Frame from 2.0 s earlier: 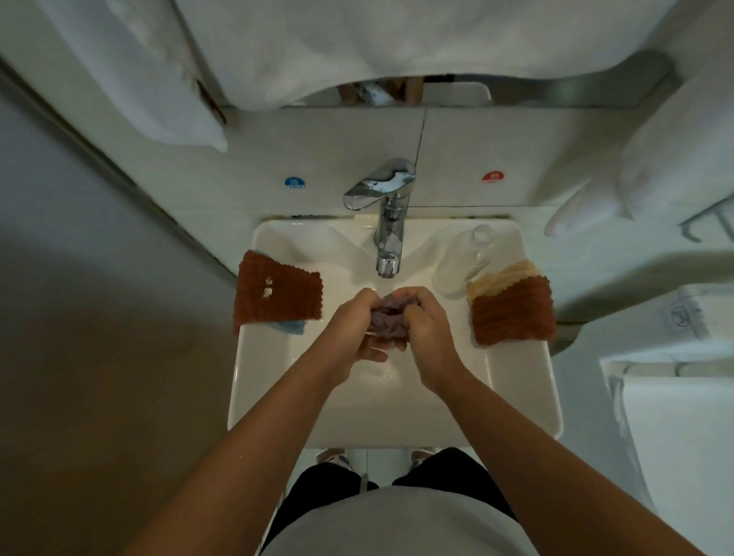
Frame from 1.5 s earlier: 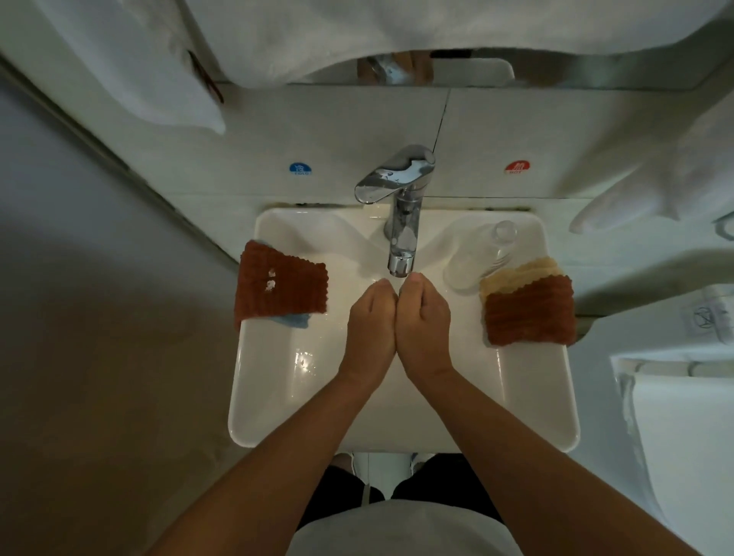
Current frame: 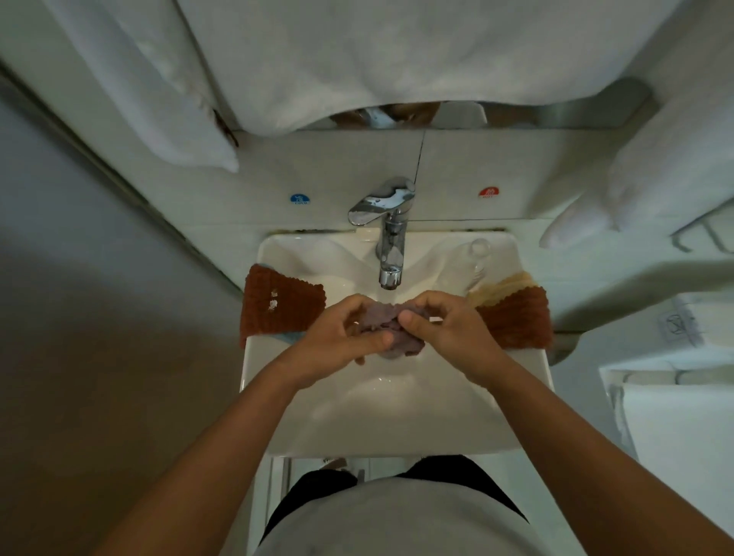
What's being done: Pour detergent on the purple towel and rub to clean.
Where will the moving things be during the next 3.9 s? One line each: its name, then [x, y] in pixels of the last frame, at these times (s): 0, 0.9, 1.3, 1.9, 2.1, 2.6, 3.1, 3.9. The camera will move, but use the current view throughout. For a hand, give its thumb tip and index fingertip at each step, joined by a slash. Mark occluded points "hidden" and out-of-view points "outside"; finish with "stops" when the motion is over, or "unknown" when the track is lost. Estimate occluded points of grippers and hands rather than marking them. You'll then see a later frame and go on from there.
purple towel: [392, 327] [395, 321] [391, 315] [402, 336] [403, 338] [412, 341] [523, 343] [517, 343]
left hand: [393, 335]/[385, 319] [365, 314]/[380, 308] [344, 305]/[331, 305] [340, 306]/[336, 308] [352, 337]/[346, 296] [360, 377]/[366, 326] [477, 369]/[477, 318] [481, 358]/[474, 324]
right hand: [401, 315]/[405, 319] [415, 329]/[416, 311] [448, 300]/[455, 300] [473, 313]/[463, 312] [456, 340]/[444, 315] [477, 347]/[462, 322] [597, 357]/[582, 331] [571, 350]/[566, 326]

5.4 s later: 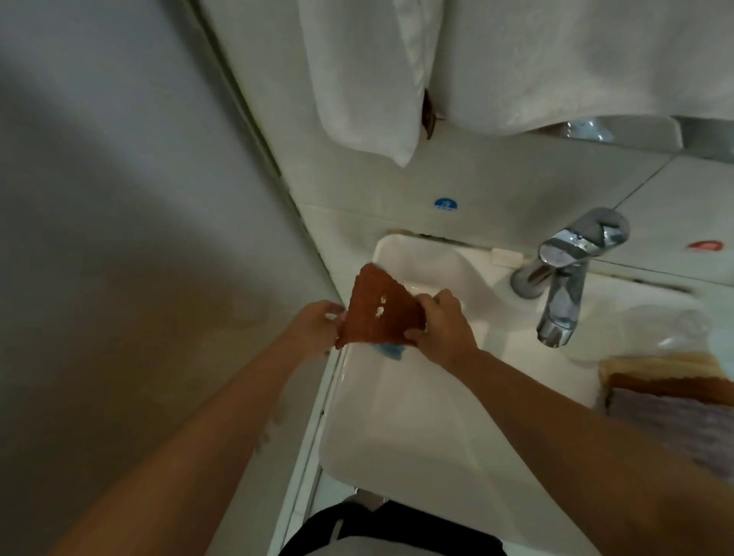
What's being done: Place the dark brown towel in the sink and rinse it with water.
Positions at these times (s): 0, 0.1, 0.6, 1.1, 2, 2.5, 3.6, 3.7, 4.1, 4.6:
dark brown towel: [381, 308] [379, 309] [376, 307] [482, 383] [491, 404] [499, 409] [492, 404] [492, 404] [455, 408] [503, 428]
left hand: [342, 316]/[343, 313] [340, 320]/[344, 319] [322, 307]/[313, 290] [418, 370]/[446, 349] [495, 329]/[512, 299] [536, 316]/[561, 285] [448, 410]/[468, 371] [447, 412]/[464, 367] [406, 426]/[425, 371] [454, 441]/[466, 379]
right hand: [406, 336]/[417, 306] [411, 334]/[420, 315] [438, 323]/[449, 312] [543, 404]/[532, 378] [559, 446]/[551, 408] [572, 442]/[562, 409] [556, 437]/[545, 402] [548, 438]/[539, 394] [505, 447]/[506, 397] [557, 468]/[567, 414]

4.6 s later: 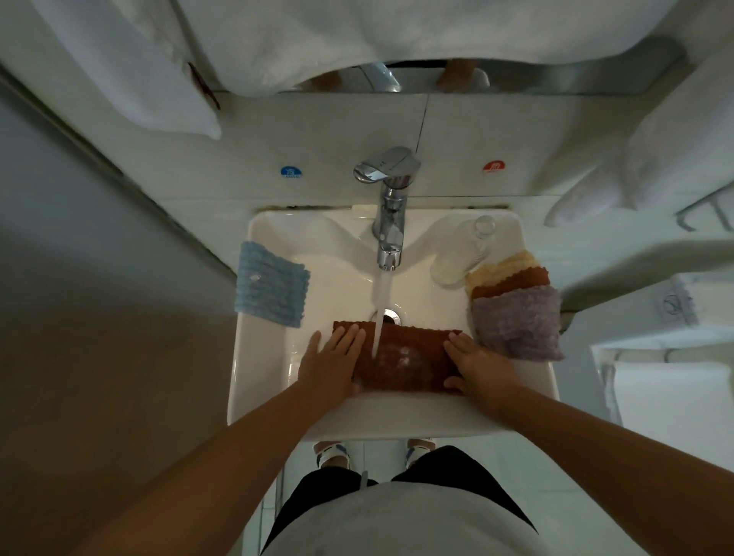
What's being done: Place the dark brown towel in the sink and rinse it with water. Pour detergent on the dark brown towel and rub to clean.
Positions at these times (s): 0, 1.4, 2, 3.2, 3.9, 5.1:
dark brown towel: [399, 358] [368, 345] [380, 347] stops
clear plastic detergent bottle: [461, 252] [461, 252] [461, 252] [469, 265] [417, 320] [428, 304]
left hand: [361, 381]/[360, 326] [329, 364]/[328, 316] [349, 212]/[342, 128] [339, 379]/[354, 347] [345, 379]/[354, 349] [337, 373]/[341, 336]
right hand: [443, 375]/[445, 331] [414, 357]/[415, 313] [439, 323]/[454, 300] [446, 294]/[471, 257] [427, 341]/[411, 301] [454, 319]/[428, 285]

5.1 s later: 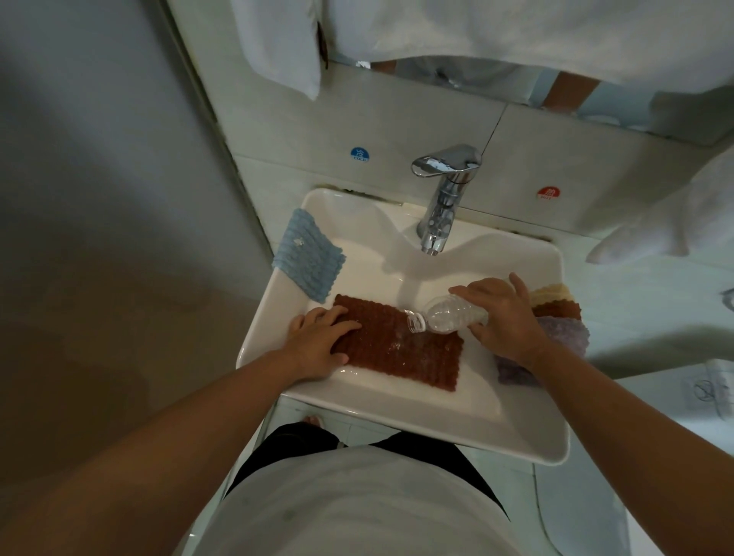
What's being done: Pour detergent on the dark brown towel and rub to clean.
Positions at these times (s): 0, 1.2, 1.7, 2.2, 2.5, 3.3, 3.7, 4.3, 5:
dark brown towel: [397, 343] [397, 343] [397, 343] [397, 343] [397, 343] [397, 343] [395, 343] [397, 342] [409, 324]
clear plastic detergent bottle: [452, 314] [455, 313] [456, 311] [454, 310] [463, 302] [500, 270] stops
left hand: [348, 355]/[361, 322] [349, 355]/[361, 321] [349, 355]/[360, 321] [349, 356]/[361, 322] [348, 356]/[360, 322] [349, 356]/[361, 321] [351, 342]/[361, 319] [371, 335]/[373, 329] [404, 283]/[413, 293]
right hand: [475, 334]/[457, 294] [489, 326]/[462, 290] [490, 324]/[463, 287] [488, 322]/[464, 284] [471, 317]/[468, 278] [478, 284]/[506, 259] [448, 346]/[470, 325] [423, 360]/[430, 347] [420, 292]/[420, 290]

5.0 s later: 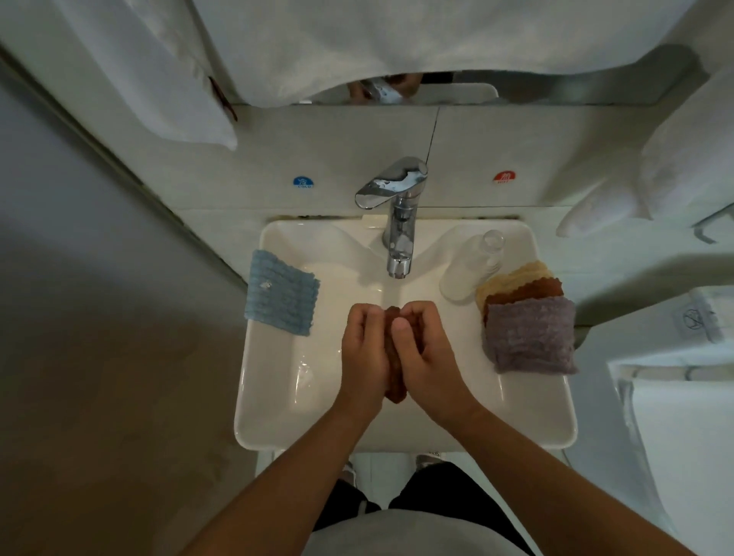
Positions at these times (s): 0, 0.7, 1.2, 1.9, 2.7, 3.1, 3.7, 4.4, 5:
dark brown towel: [395, 353] [384, 307] [402, 322] [397, 339] [401, 326] [421, 311] [416, 316] [406, 323] [415, 313]
left hand: [380, 312]/[390, 321] [377, 299]/[386, 307] [383, 295]/[400, 307] [384, 292]/[390, 306] [386, 293]/[398, 304] [399, 283]/[414, 296] [397, 296]/[407, 310] [387, 296]/[395, 307] [409, 292]/[400, 280]
right hand: [397, 321]/[396, 318] [397, 306]/[393, 314] [421, 289]/[413, 298] [401, 309]/[400, 319] [414, 300]/[408, 313] [441, 256]/[429, 271] [431, 277]/[424, 293] [421, 289]/[412, 304] [442, 264]/[432, 278]

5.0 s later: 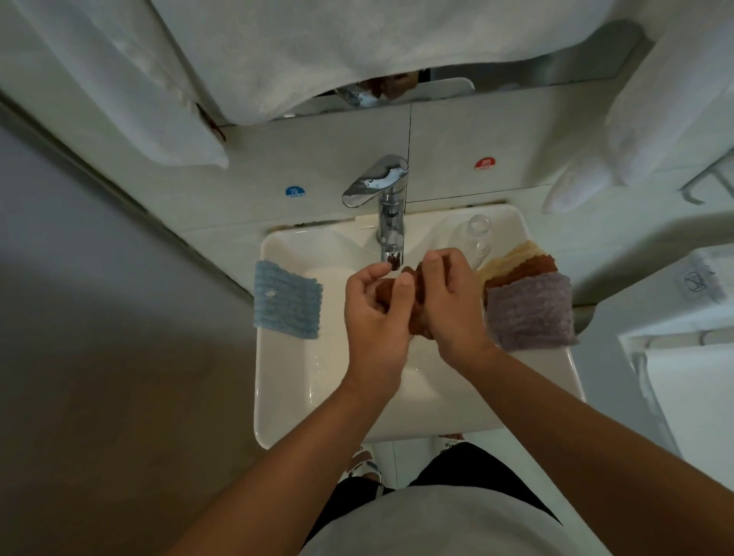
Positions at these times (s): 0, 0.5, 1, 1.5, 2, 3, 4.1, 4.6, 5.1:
dark brown towel: [411, 300] [412, 307] [407, 305] [399, 313] [380, 305] [389, 314] [396, 319] [409, 306] [405, 316]
left hand: [402, 281]/[393, 271] [405, 295]/[422, 311] [386, 291]/[383, 289] [376, 280]/[391, 287] [369, 281]/[379, 280] [350, 266]/[370, 287] [368, 266]/[382, 283] [384, 287]/[383, 280] [384, 299]/[397, 284]
right hand: [431, 251]/[424, 266] [417, 278]/[422, 265] [427, 273]/[430, 269] [409, 272]/[400, 284] [395, 283]/[386, 300] [390, 298]/[395, 290] [389, 284]/[390, 291] [425, 284]/[414, 286] [433, 278]/[417, 281]

